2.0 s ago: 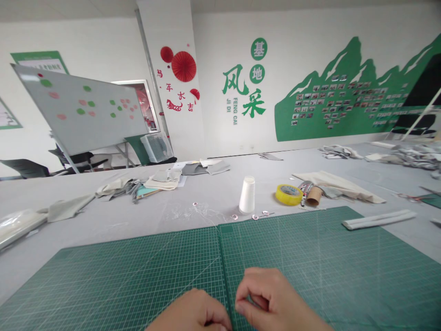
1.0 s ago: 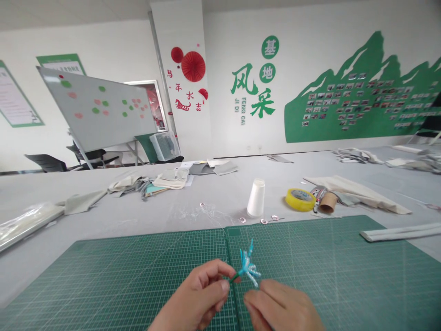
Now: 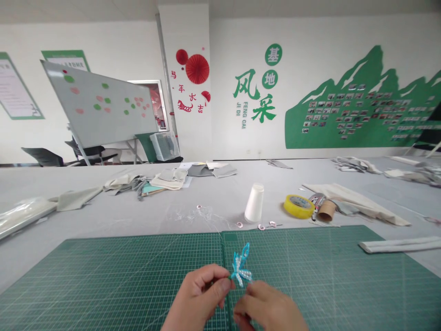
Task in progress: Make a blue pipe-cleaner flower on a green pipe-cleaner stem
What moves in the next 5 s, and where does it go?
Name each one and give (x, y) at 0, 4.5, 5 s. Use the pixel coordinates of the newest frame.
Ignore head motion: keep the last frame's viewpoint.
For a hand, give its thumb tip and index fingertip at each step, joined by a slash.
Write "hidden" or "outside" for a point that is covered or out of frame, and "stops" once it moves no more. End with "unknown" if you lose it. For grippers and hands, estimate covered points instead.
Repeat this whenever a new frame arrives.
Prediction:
blue pipe-cleaner flower with green stem: (238, 270) (234, 259) (245, 279)
left hand: (234, 279)/(232, 289) (209, 267)/(215, 283) (218, 280)/(224, 298)

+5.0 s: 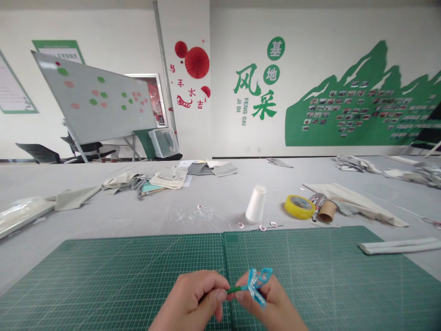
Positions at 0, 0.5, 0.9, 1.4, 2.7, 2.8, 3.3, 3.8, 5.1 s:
blue pipe-cleaner flower with green stem: (249, 287) (261, 319) (254, 318) (234, 262) (255, 323) (249, 313) (236, 268) stops
left hand: (223, 288)/(229, 306) (232, 313)/outside (222, 310)/(225, 330) (212, 271)/(219, 281) (223, 315)/outside (219, 307)/(226, 329) (214, 276)/(217, 294) (215, 277)/(216, 297) (215, 275)/(217, 293)
right hand: (234, 290)/(238, 306) (232, 276)/(234, 286) (237, 280)/(238, 295) (239, 294)/(235, 306) (239, 286)/(245, 301) (241, 288)/(246, 304) (246, 309)/(240, 321) (235, 299)/(238, 313) (242, 297)/(239, 312)

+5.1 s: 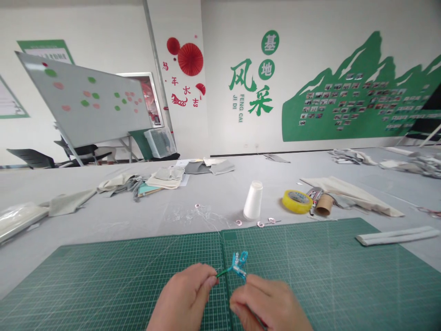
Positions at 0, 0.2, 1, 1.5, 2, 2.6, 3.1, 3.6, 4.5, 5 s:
blue pipe-cleaner flower with green stem: (234, 267) (232, 263) (256, 313) (257, 325) (242, 282) (236, 266) (255, 317) (252, 328) (237, 265) (252, 302)
left hand: (210, 275)/(214, 293) (210, 272)/(211, 293) (226, 306)/outside (225, 320)/outside (214, 289)/(218, 309) (212, 275)/(211, 298) (223, 319)/outside outside (225, 284)/(212, 286) (228, 309)/(219, 311)
right hand: (238, 297)/(235, 312) (237, 298)/(234, 313) (229, 291)/(234, 302) (236, 292)/(238, 305) (241, 300)/(240, 322) (232, 295)/(228, 310) (230, 294)/(231, 305) (235, 304)/(235, 313) (236, 301)/(234, 317) (232, 300)/(233, 312)

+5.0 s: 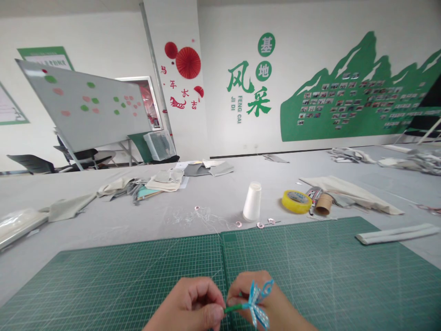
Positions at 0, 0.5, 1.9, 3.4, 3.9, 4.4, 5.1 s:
blue pipe-cleaner flower with green stem: (251, 304) hidden (232, 268) hidden hidden (230, 264) (229, 262)
left hand: (227, 311)/(219, 314) outside (217, 280)/(212, 295) unknown
right hand: (232, 303)/(233, 315) (235, 310)/(235, 319) (233, 306)/(229, 320) (235, 317)/(241, 328) (238, 316)/outside unknown

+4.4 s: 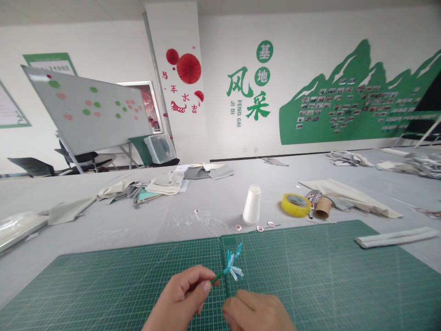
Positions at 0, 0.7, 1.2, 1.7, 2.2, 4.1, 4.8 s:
blue pipe-cleaner flower with green stem: (229, 268) (229, 265) (237, 267) (237, 267) (238, 267) (234, 267) (243, 283)
left hand: (218, 283)/(217, 287) (218, 279)/(218, 287) (227, 283)/(226, 287) (227, 281)/(220, 288) (229, 288)/(217, 290) (219, 282)/(215, 291) (226, 295)/(219, 304)

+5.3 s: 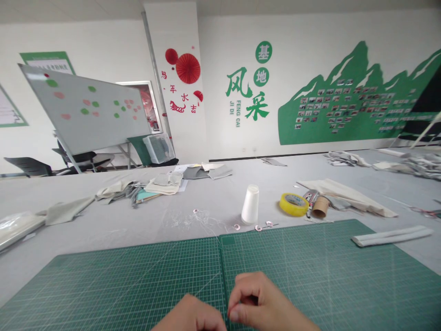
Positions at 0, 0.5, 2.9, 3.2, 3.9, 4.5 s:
blue pipe-cleaner flower with green stem: hidden hidden (233, 268) (227, 253) (235, 257) hidden

